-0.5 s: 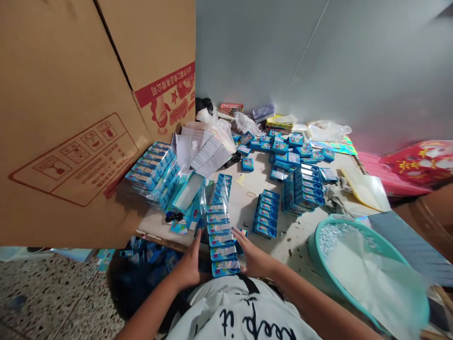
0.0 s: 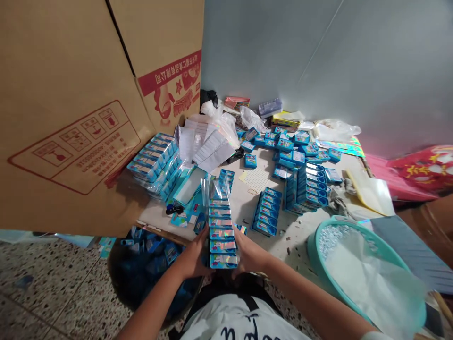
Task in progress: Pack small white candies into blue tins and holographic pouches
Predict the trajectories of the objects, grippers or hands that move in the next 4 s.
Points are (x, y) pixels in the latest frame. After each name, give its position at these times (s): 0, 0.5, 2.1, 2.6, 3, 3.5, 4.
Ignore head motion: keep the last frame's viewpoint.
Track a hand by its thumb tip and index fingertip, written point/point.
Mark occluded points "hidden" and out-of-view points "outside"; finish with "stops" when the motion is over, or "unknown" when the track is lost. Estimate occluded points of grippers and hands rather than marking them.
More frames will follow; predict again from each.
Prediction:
clear plastic pack of blue tins: (222, 236) (217, 236) (217, 225) (217, 227) (216, 229) (217, 217) (220, 223)
right hand: (232, 277)/(226, 224) (227, 269)/(229, 228) (225, 266)/(229, 221) (230, 235)/(226, 221) (233, 220)/(229, 216) (224, 186)/(223, 191) (233, 181)/(230, 182)

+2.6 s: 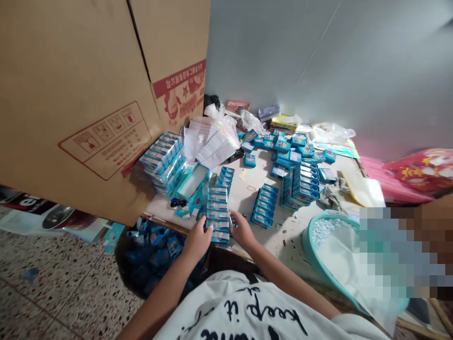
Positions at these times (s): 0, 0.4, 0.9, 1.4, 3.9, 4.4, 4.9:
clear plastic pack of blue tins: (218, 214) (217, 215) (219, 206) (221, 210) (381, 230) hidden hidden
left hand: (213, 225)/(211, 215) (208, 227)/(207, 215) (229, 237)/(225, 224) (227, 239)/(210, 219) unknown
right hand: (230, 223)/(226, 211) (233, 209)/(230, 205) (225, 179)/(224, 184) (234, 175)/(231, 177) (412, 279)/(386, 239) unknown

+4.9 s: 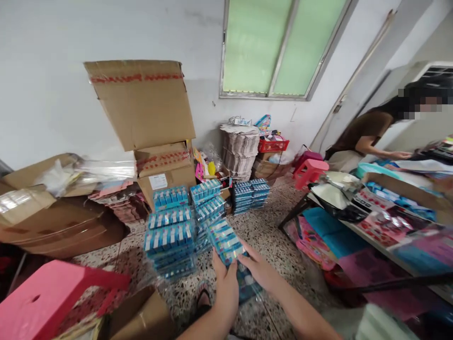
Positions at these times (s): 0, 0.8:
clear plastic pack of blue tins: (232, 257) (216, 197)
right hand: (239, 254)/(236, 238) (221, 193)/(211, 193)

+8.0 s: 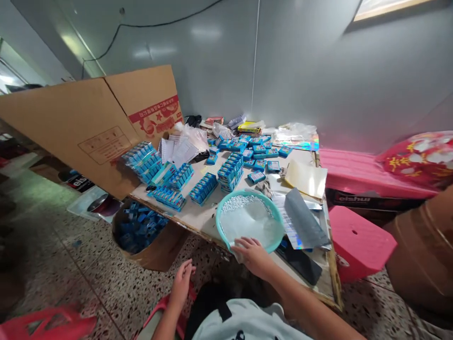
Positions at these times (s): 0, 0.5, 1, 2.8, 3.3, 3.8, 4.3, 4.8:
holographic sticker sheet: (304, 219) (304, 219) (304, 219) (242, 203) (230, 203) (210, 218) (214, 214) (208, 220)
left hand: (191, 263)/(193, 261) (204, 208)/(207, 208) (223, 212)/(230, 216) unknown
right hand: (244, 259)/(231, 248) (236, 233)/(231, 231) (225, 224)/(223, 221) (253, 216)/(258, 216) (232, 225)/(228, 219) (211, 220)/(212, 223) (213, 205)/(209, 208) (195, 207)/(194, 205)

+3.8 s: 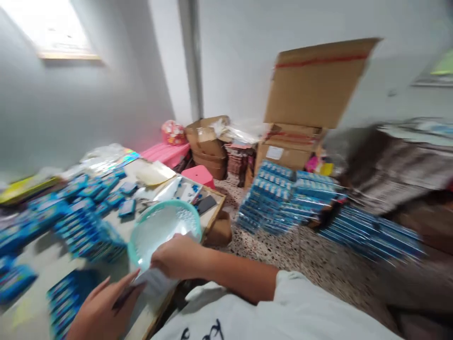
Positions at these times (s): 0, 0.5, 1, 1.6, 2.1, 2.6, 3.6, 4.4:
holographic sticker sheet: (150, 283) (144, 275) (147, 289) (149, 290) (121, 336) (164, 242) (161, 232) (161, 232)
right hand: (157, 266)/(160, 268) (138, 257)/(140, 267) (122, 299)/(116, 304) (101, 327)/outside outside (152, 244)/(154, 234) outside outside

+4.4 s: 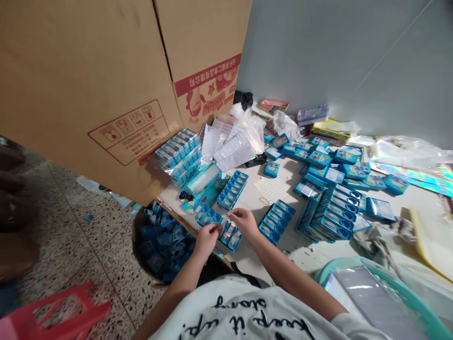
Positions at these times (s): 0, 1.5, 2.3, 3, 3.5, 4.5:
holographic sticker sheet: (375, 304) (375, 304) (345, 278) (316, 277) (307, 286) (301, 295)
left hand: (223, 225)/(223, 226) (220, 222)/(220, 224) (367, 312)/(347, 262) (289, 283)/(303, 268) (282, 286)/(306, 286) (287, 295)/(306, 286)
right hand: (227, 213)/(227, 216) (257, 219)/(252, 215) (412, 326)/(387, 313) (307, 274)/(293, 270) (311, 283)/(300, 290) (305, 283)/(300, 297)

